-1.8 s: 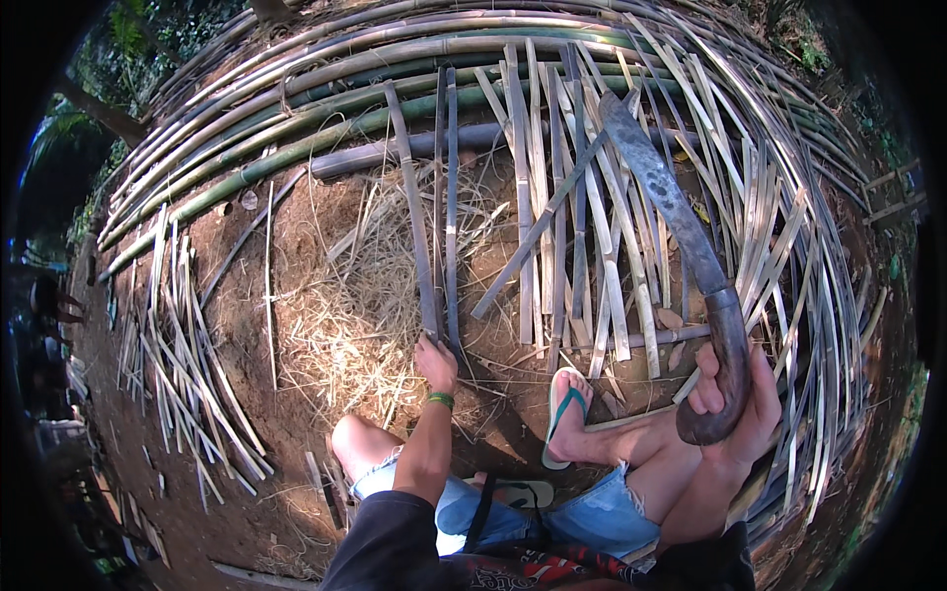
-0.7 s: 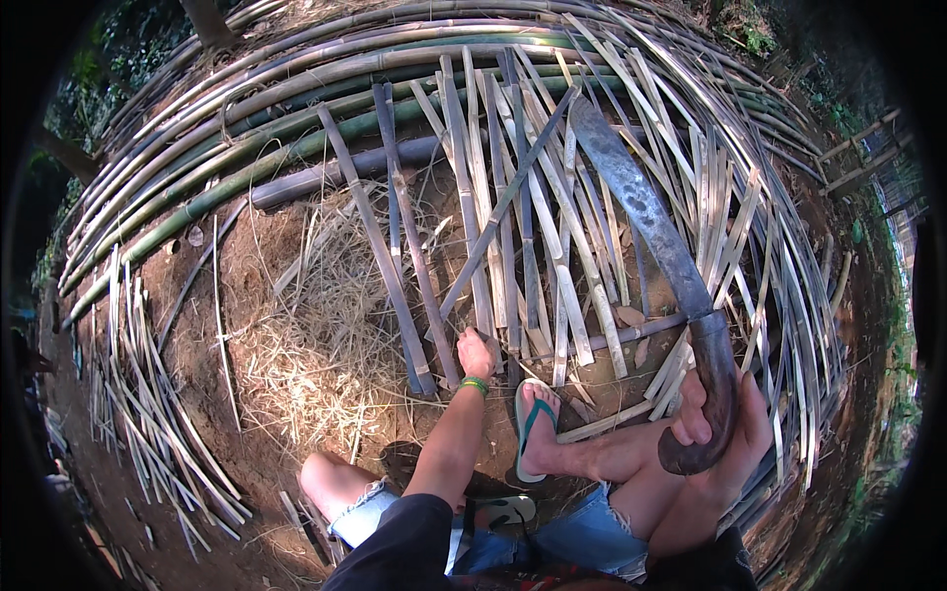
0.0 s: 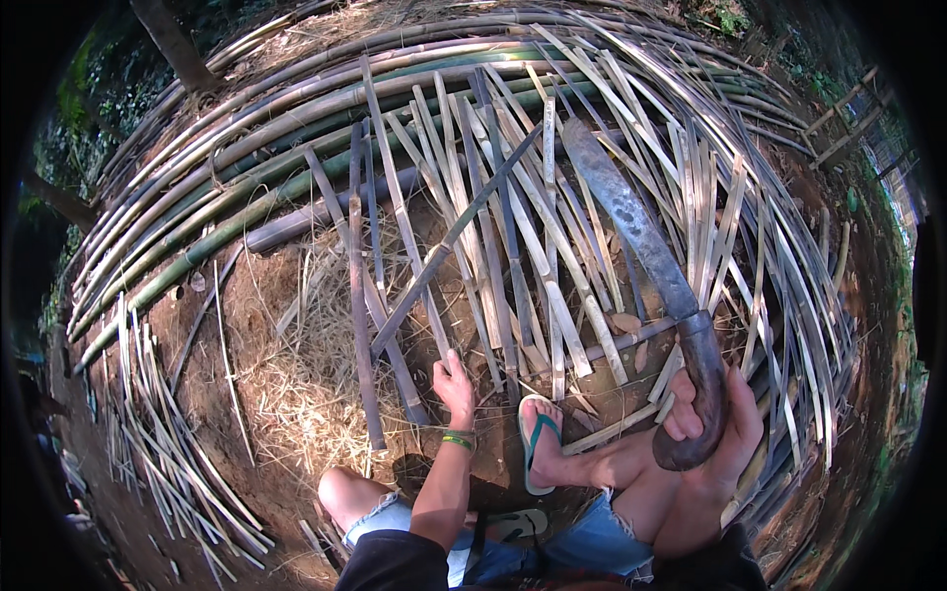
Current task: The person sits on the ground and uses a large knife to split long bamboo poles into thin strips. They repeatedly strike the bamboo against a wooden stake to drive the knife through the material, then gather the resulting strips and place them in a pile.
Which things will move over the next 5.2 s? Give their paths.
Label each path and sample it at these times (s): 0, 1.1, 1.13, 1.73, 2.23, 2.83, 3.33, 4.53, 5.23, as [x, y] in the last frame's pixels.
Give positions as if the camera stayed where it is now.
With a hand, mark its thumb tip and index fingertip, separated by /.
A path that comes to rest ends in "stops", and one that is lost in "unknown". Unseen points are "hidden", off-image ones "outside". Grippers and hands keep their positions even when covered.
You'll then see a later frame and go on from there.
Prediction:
large machete with curved wooden handle: [666, 278] [659, 295] [661, 294] [722, 307] [719, 304] [723, 305] [688, 285] [672, 283] [671, 284]
bamboo strip with grey and tan faces: [451, 236] [451, 236] [451, 236] [451, 236] [451, 236] [463, 220] [442, 220] [437, 264] [463, 242]
light grey bamboo strip: [402, 214] [428, 240] stops
long dark bamboo strip with pale edge: hidden hidden hidden hidden hidden [589, 227] [424, 274] [532, 231] [532, 231]
left hand: [454, 350]/[457, 368] [510, 345]/[489, 336] [516, 348]/[493, 338] [570, 373]/[553, 352] [545, 350]/[548, 364] [473, 360]/[484, 362] [425, 362]/[445, 354] [422, 344]/[393, 337] [393, 342]/[385, 336]
right hand: [740, 368]/[696, 337] [739, 376]/[690, 348] [739, 376]/[689, 348] [774, 406]/[727, 374] [775, 390]/[728, 359] [781, 402]/[726, 376] [756, 384]/[705, 350] [748, 387]/[700, 357] [744, 379]/[700, 346]

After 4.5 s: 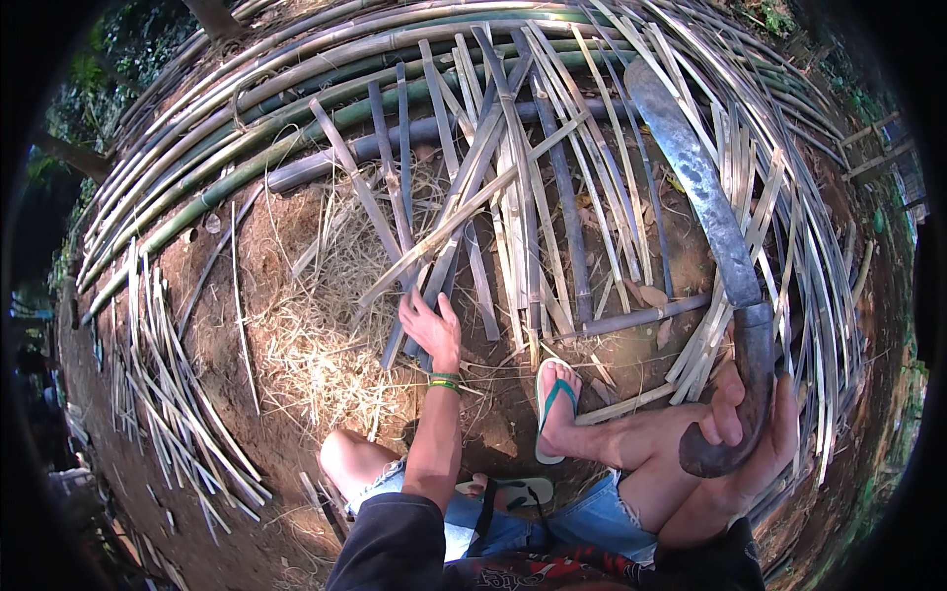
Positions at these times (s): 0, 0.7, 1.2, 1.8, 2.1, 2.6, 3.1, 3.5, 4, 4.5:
large machete with curved wooden handle: [728, 251] [726, 252] [727, 245] [731, 250] [732, 249] [732, 255] [734, 257] [734, 257] [734, 256] [707, 239]
bamboo strip with grey and tan faces: [466, 211] [494, 191] [535, 211] [556, 225] stops
bamboo strip with dark skin and cream inside: hidden hidden hidden [464, 202] [464, 202] [464, 202] [476, 191] [400, 168] [401, 180] [371, 173]
flat grey bamboo strip: hidden hidden [468, 211] [468, 211] [469, 203] [525, 221] stops
left hand: [443, 294]/[413, 285] [413, 290]/[404, 284] [495, 321]/[500, 334] [459, 300]/[433, 282] [436, 317]/[422, 304] [475, 309]/[449, 289] [446, 308]/[432, 306] [418, 306]/[417, 318] [409, 281]/[412, 295] [393, 286]/[404, 298]
right hand: [791, 373]/[749, 333] [787, 363]/[748, 322] [787, 355]/[745, 316] [790, 355]/[746, 320] [790, 355]/[748, 320] [790, 364]/[749, 329] [790, 363]/[747, 322] [791, 364]/[752, 323] [789, 364]/[751, 326] [773, 352]/[730, 320]

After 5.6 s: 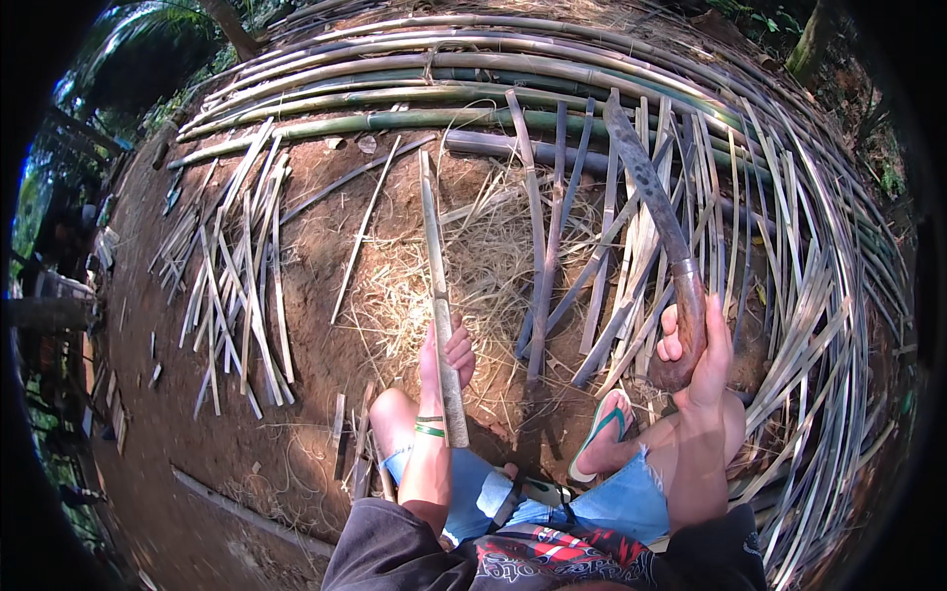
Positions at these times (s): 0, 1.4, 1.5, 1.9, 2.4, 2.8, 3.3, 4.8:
large machete with curved wooden handle: [672, 236] [412, 263] [418, 265] [460, 215] [647, 157] [686, 297] [683, 334] [683, 334]
bamboo strip with dark skin and cream inside: [440, 288] [493, 270] [491, 270] [574, 232] [597, 181] [612, 193] [633, 187] [633, 187]
left hand: [436, 319]/[453, 323] [431, 443]/[433, 434] [421, 443]/[428, 469] [512, 405]/[495, 397] [575, 315]/[549, 288] [573, 325]/[567, 294] [611, 322]/[615, 280] unknown
right hand: [719, 296]/[683, 292] [456, 309]/[465, 324] [450, 308]/[451, 324] [489, 267]/[485, 277] [645, 213]/[642, 224] [679, 331]/[690, 330] [715, 357]/[730, 357] [754, 301]/[766, 302]

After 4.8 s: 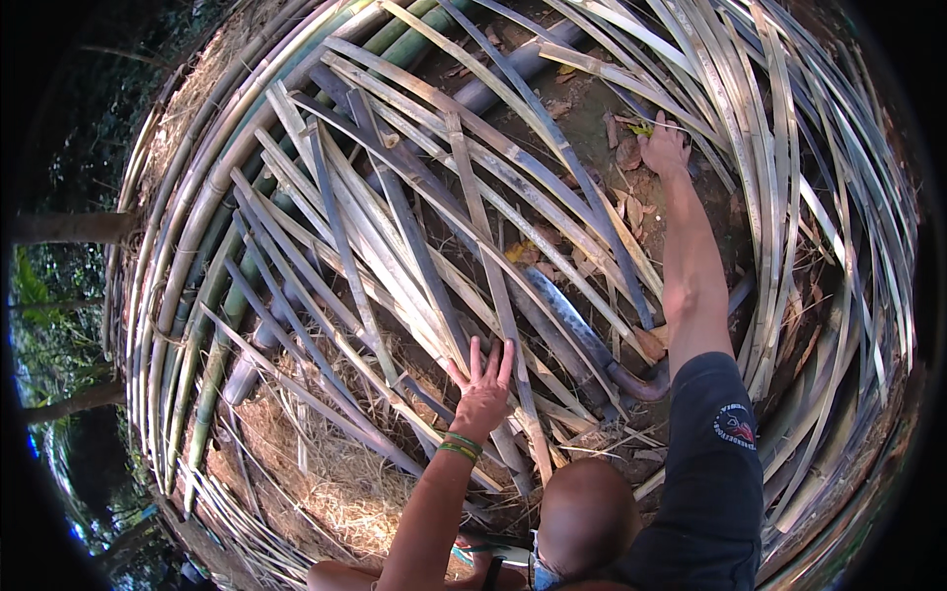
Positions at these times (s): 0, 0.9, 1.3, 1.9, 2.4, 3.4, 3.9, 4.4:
blue-grey bamboo strip: [570, 160] [423, 205] [404, 235] [427, 246] stops
tapered tan bamboo strip: [629, 84] [637, 170] [663, 171] stops
bunch of pale bamboo strips: [762, 163] [762, 163] [762, 163] [762, 163] [759, 197] [742, 321] [802, 461] [735, 487]
right hand: [640, 137]/[654, 118] [588, 309]/[553, 330] [530, 362]/[533, 344] [717, 210]/[759, 181] [741, 236]/[783, 209] [700, 372]/[753, 289] [765, 517]/[827, 479] [688, 543]/[735, 523]

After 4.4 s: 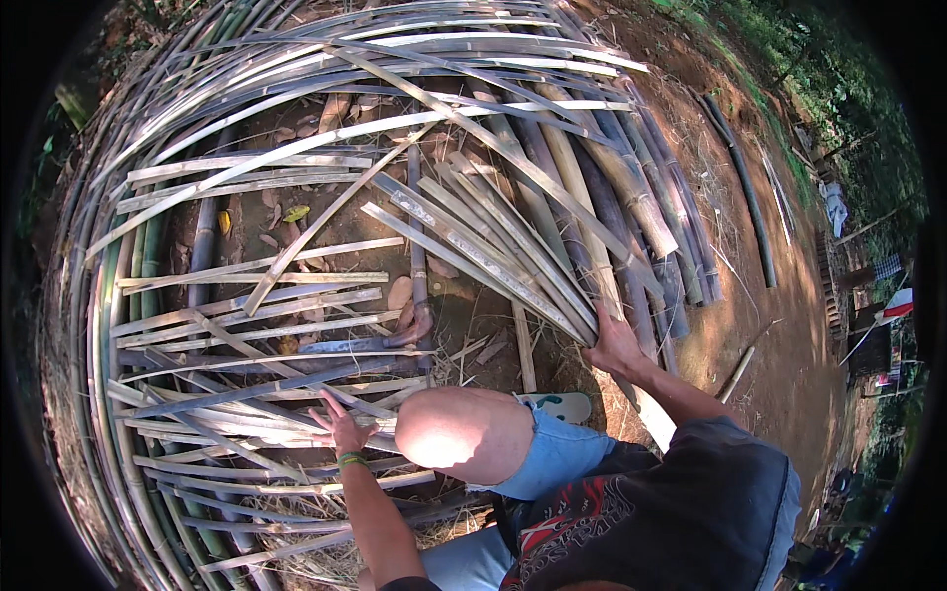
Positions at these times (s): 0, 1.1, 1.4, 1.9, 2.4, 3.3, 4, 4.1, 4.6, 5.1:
tapered tan bamboo strip: [326, 216] [326, 216] [326, 216] [326, 216] [326, 216] [326, 216] [320, 239] [331, 242] [332, 232] [332, 232]
bunch of pale bamboo strips: [547, 293] [635, 314] [610, 311] [602, 310] [603, 309] [588, 290] hidden hidden hidden hidden
right hand: [589, 351]/[602, 302] [672, 343]/[682, 302] [634, 343]/[651, 319] [599, 344]/[618, 304] [558, 321]/[552, 286] [400, 289]/[388, 264] [332, 245]/[329, 231] [340, 253]/[339, 240] [341, 198]/[342, 171] [337, 194]/[341, 163]

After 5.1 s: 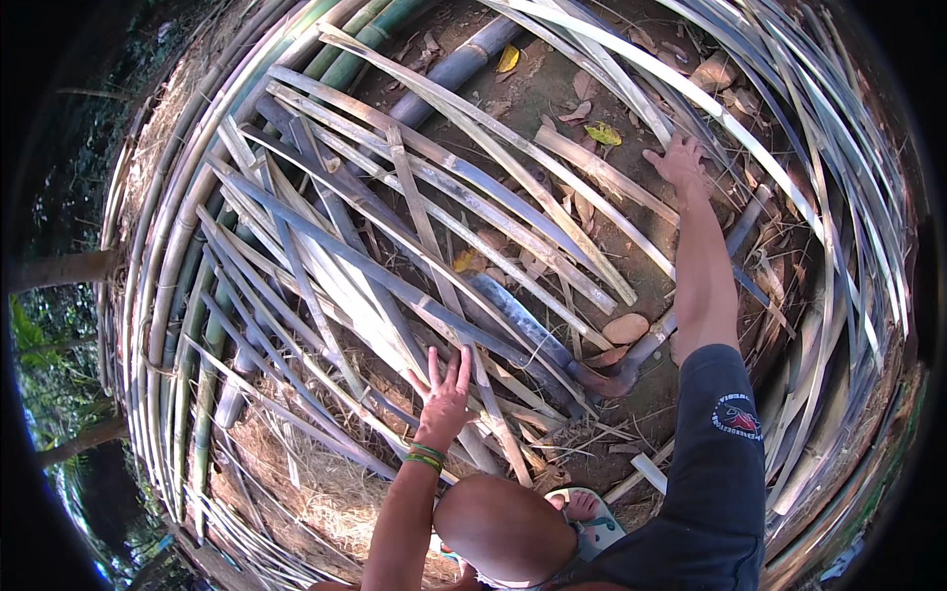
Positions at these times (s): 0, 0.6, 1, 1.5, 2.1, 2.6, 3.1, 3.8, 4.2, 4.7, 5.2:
large machete with curved wooden handle: [547, 347] [547, 347] [547, 347] [547, 347] [547, 347] [547, 347] [547, 347] [547, 347] [547, 347] [572, 346] [541, 382]
wide dark purple bamboo strip: [621, 81] [599, 94] [578, 182] [571, 312] [506, 273] [260, 404] [254, 550] [290, 580] [301, 564] [294, 557] [287, 569]
very long cream bamboo strip: [710, 106] [668, 79] [621, 164] outside stops
left hand: [476, 419]/[465, 347] [479, 417]/[468, 346] [479, 414]/[471, 341] [478, 411]/[467, 338] [479, 411]/[457, 357] [329, 510]/[321, 476] outside/[385, 590] outside outside outside outside
right hand: [654, 152]/[682, 129] [645, 176]/[641, 183] [632, 353]/[624, 367] [670, 487]/[667, 496] [659, 465]/[657, 473] [370, 512]/[382, 502] [356, 580]/[359, 572] [469, 462]/[480, 432] [539, 434]/[550, 427] [608, 370]/[604, 343] [609, 395]/[630, 387]

